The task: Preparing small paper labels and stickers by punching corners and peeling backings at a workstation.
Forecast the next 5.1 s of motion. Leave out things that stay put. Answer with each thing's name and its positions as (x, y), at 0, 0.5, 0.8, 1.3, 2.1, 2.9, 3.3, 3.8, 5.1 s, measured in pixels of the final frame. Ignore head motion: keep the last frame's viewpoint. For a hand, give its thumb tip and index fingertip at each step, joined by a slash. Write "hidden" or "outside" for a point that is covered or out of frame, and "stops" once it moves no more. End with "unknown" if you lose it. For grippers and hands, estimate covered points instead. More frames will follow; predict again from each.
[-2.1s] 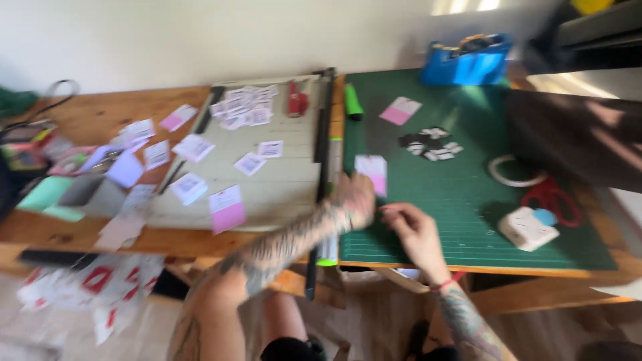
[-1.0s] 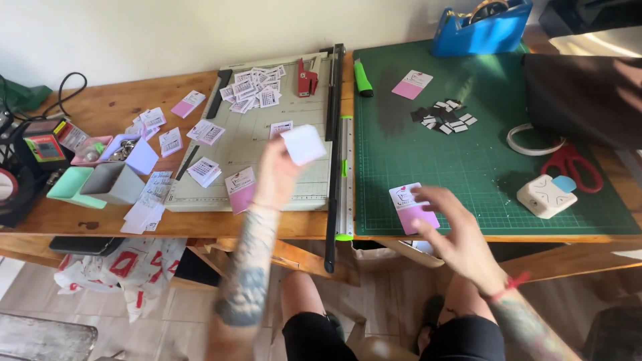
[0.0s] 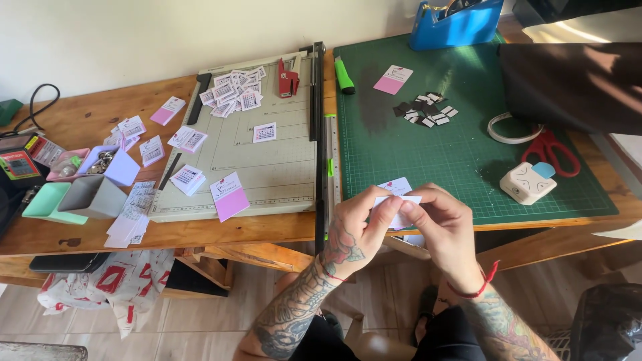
mini calendar pad: (398, 208) (424, 228) (435, 227) (437, 232) (435, 233) (434, 239) (435, 239) (434, 234) (435, 247)
left hand: (396, 200)/(396, 208) (424, 218)/(408, 206) (421, 215)/(424, 209) (419, 223)/(425, 220) (423, 225)/(423, 223) (419, 230)/(424, 223) (422, 228)/(422, 224) (417, 215)/(419, 208) (423, 226)/(423, 222)
right hand: (403, 203)/(399, 206) (433, 228)/(423, 204) (440, 236)/(430, 209) (437, 243)/(432, 218) (437, 246)/(433, 219) (433, 253)/(433, 222) (434, 251)/(434, 221) (436, 246)/(432, 212) (440, 269)/(432, 227)

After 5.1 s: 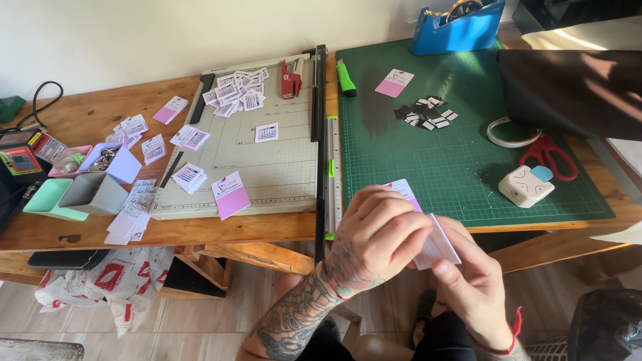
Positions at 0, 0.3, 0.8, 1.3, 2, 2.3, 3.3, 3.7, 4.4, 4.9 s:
pink and white card: (401, 199) (401, 199) (401, 199) (401, 199) (401, 199) (401, 199) (379, 210) stops
mini calendar pad: (436, 244) (436, 255) (459, 211) (455, 224) outside outside (390, 207) stops
left hand: (425, 223)/(425, 219) (428, 231)/(426, 231) (427, 289)/(419, 295) (406, 254)/(403, 255) outside outside (371, 236)/(368, 219) (371, 236)/(367, 221) (370, 239)/(366, 223) (371, 244)/(378, 217)
right hand: (441, 267)/(433, 225) (446, 293)/(435, 231) (492, 198)/(440, 195) (486, 210)/(429, 224) outside outside (391, 227)/(387, 206) stops

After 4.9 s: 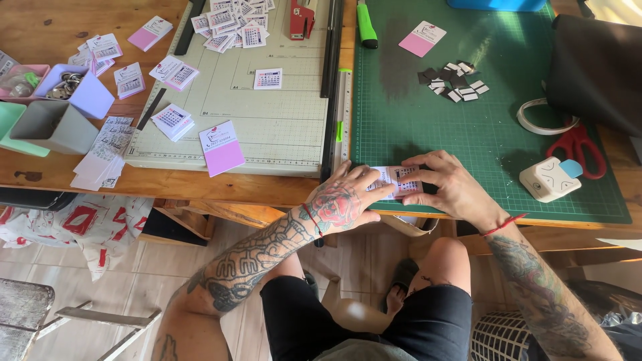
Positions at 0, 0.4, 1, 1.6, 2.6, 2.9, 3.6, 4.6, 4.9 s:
pink and white card: (387, 183) (387, 183) (386, 183) (386, 182) (391, 183) (392, 183) (389, 185) (413, 167) (430, 149)
mini calendar pad: (404, 182) (404, 182) (403, 182) (403, 181) (404, 182) (405, 182) (402, 184) (418, 187) (427, 170)
left hand: (378, 218)/(390, 190) (379, 220)/(389, 190) (385, 222)/(394, 187) (383, 223)/(389, 189) (394, 226)/(394, 193) (393, 228)/(397, 193) (383, 233)/(396, 180) (424, 171)/(412, 179) (433, 158)/(416, 161)
right hand: (402, 205)/(399, 181) (403, 204)/(399, 181) (402, 204)/(399, 181) (402, 202)/(400, 182) (424, 199)/(413, 186) (443, 189)/(420, 179) (407, 226)/(408, 205) (451, 200)/(469, 149) (441, 158)/(440, 168)

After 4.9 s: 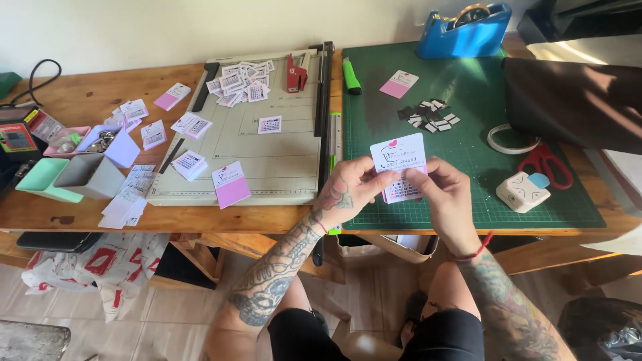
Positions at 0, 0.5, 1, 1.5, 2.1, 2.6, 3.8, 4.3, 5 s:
pink and white card: (401, 167) (386, 138) (149, 92) (168, 107) (188, 124) stops
mini calendar pad: (403, 186) (389, 156) (165, 103) (179, 114) (195, 126) stops
pink and white card: (399, 83) (399, 83) (399, 83) (399, 83) (386, 132) (374, 178) (382, 195) stops
mini calendar pad: (270, 124) (270, 124) (270, 124) (270, 124) (270, 124) (270, 124) (311, 156) (386, 204) (408, 215)
left hand: (397, 170)/(389, 176) (375, 146)/(378, 151) (169, 104)/(164, 94) (196, 91)/(191, 93) (426, 84)/(427, 74) (393, 198)/(380, 189) (282, 152)/(295, 158) (389, 199)/(384, 202) (401, 219)/(403, 207)
right hand: (407, 172)/(408, 180) (415, 145)/(405, 145) (405, 184)/(396, 185) (400, 192)/(392, 190) (409, 192)/(402, 193) (410, 191)/(402, 190) (400, 203)/(391, 180) (402, 211)/(399, 215) (426, 212)/(415, 207)

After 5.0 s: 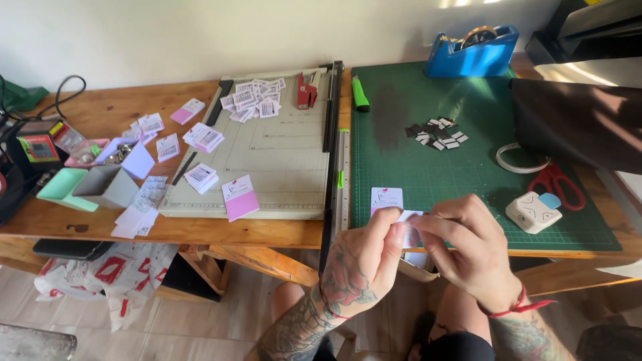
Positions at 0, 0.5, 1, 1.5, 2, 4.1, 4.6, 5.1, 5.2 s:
mini calendar pad: (409, 228) (415, 239) (418, 247) (422, 251) (423, 257) hidden hidden (623, 314) (623, 302)
left hand: (400, 231)/(403, 220) (407, 239)/(410, 228) (410, 244)/(412, 234) (412, 249)/(411, 247) (410, 250)/(410, 250) unknown
right hand: (426, 225)/(415, 220) (426, 230)/(422, 225) (428, 237)/(427, 230) (432, 243)/(432, 237) (431, 244)/(429, 239) unknown

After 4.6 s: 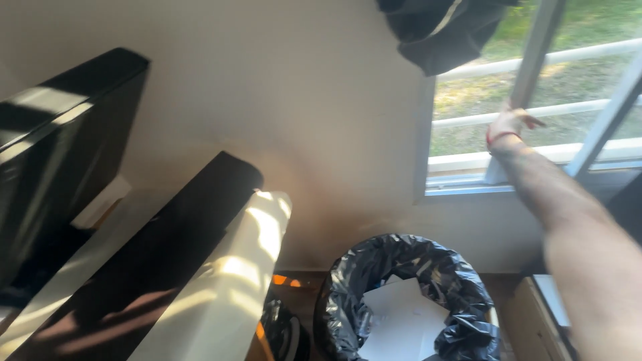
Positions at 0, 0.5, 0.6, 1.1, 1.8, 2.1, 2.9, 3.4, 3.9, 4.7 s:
right hand: (496, 129)/(487, 110) outside outside unknown

